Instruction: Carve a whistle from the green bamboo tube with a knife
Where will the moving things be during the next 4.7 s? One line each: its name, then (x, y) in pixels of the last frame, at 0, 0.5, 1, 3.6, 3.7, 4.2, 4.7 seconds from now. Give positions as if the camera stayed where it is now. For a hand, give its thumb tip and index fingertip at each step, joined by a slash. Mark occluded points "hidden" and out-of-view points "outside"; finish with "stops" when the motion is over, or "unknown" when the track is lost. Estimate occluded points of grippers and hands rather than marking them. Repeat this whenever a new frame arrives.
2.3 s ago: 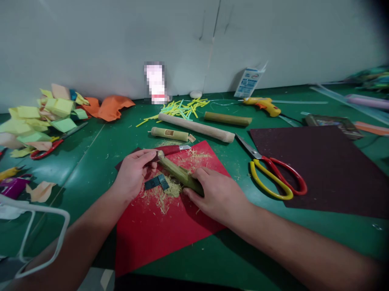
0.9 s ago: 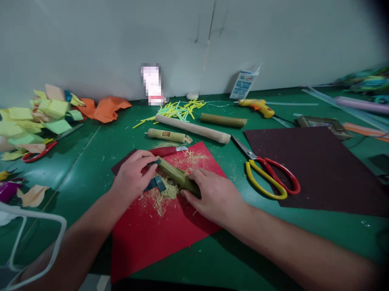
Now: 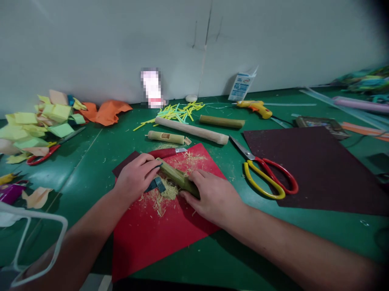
left hand: (158, 167)/(162, 162) (161, 169)/(166, 167) (163, 173)/(167, 173) unknown

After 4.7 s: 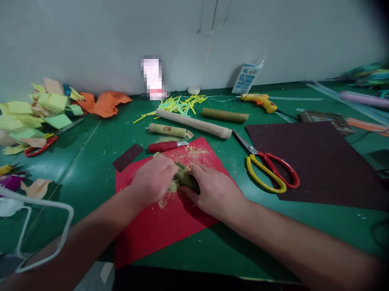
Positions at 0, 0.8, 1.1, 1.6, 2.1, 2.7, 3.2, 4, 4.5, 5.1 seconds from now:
green bamboo tube with a notch: (180, 173) (180, 171) (180, 173) (179, 165) (178, 158) (201, 152) (206, 152) (184, 166) (185, 170) (184, 173)
small dark scraper blade: hidden hidden hidden (160, 152) (159, 149) (180, 170) (174, 173) (153, 151) (159, 153) (170, 156)
left hand: (172, 171)/(174, 174) (171, 172)/(174, 173) (168, 167)/(170, 170) (161, 153)/(164, 151) (158, 146)/(158, 144) (177, 168)/(179, 171) (176, 166)/(175, 170) (154, 147)/(156, 147) (159, 152)/(165, 151) (175, 167)/(181, 165)
right hand: (185, 186)/(190, 179) (185, 186)/(190, 178) (185, 186)/(190, 178) (187, 179)/(194, 176) (188, 175)/(189, 166) (191, 162)/(192, 154) (216, 145)/(218, 137) (197, 177)/(202, 172) (192, 182)/(203, 183) (190, 187)/(199, 186)

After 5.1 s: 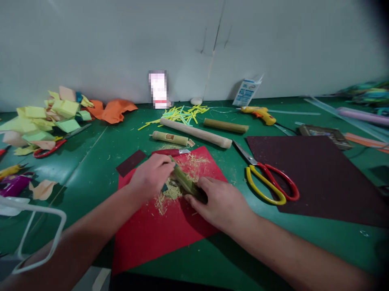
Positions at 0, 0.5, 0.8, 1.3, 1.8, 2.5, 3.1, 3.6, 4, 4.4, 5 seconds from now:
small dark scraper blade: (173, 164) (175, 170) (173, 165) (170, 163) (166, 161) (164, 159) (181, 176) (184, 178) stops
left hand: (178, 175)/(184, 174) (176, 174)/(178, 175) (176, 177)/(179, 174) (174, 175)/(177, 174) (170, 169)/(172, 171) (165, 159)/(165, 155) (180, 177)/(181, 168) (182, 180)/(183, 172) (181, 180)/(183, 169) (182, 180)/(184, 170) (183, 182)/(184, 175)
right hand: (191, 195)/(200, 195) (192, 195)/(200, 194) (191, 194)/(200, 195) (191, 194)/(200, 195) (191, 194)/(199, 195) (192, 195)/(201, 194) (194, 190)/(194, 175) (192, 186)/(185, 170) (192, 185)/(187, 178) stops

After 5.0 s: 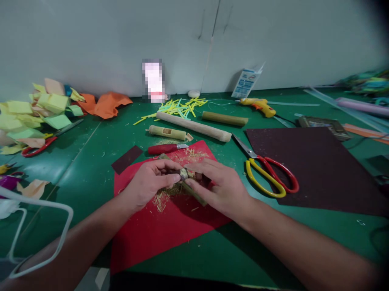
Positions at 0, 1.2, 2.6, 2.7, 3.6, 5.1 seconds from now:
green bamboo tube with a notch: (185, 184) (185, 184) (185, 184) (185, 184) (185, 178) (185, 176)
small dark scraper blade: (182, 175) (184, 179) (185, 179) (186, 179) (162, 165) (164, 160)
left hand: (182, 178)/(182, 170) (184, 180)/(184, 183) (187, 182)/(188, 182) (186, 181)/(187, 181) (160, 167)/(168, 159) (164, 157)/(169, 155)
right hand: (189, 180)/(184, 173) (187, 184)/(186, 182) (191, 176)/(191, 179) (194, 171)/(194, 180) (195, 191)/(197, 182) (195, 188)/(199, 184)

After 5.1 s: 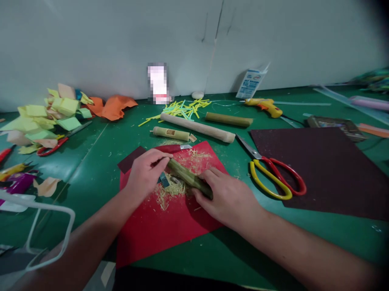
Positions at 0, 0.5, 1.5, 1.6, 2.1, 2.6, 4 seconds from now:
small dark scraper blade: (167, 160) (168, 159) (182, 165) (183, 168) (180, 165) (174, 163) (181, 169)
left hand: (167, 157)/(172, 155) (168, 156)/(168, 149) (175, 170)/(179, 169) (175, 171)/(179, 169) (172, 169)/(175, 168) (172, 166)/(174, 165) (172, 171)/(177, 169)

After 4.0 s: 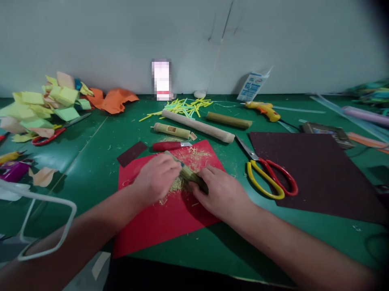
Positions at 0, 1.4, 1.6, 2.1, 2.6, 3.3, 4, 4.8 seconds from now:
small dark scraper blade: (182, 165) (183, 162) (176, 154) (181, 157) (178, 155) (183, 160) (182, 157) (180, 155)
left hand: (173, 166)/(178, 165) (181, 169)/(184, 169) (183, 170)/(186, 169) (183, 169)/(187, 168) (178, 159)/(180, 158) (180, 169)/(184, 167) (179, 165)/(183, 165) (182, 167)/(186, 168)

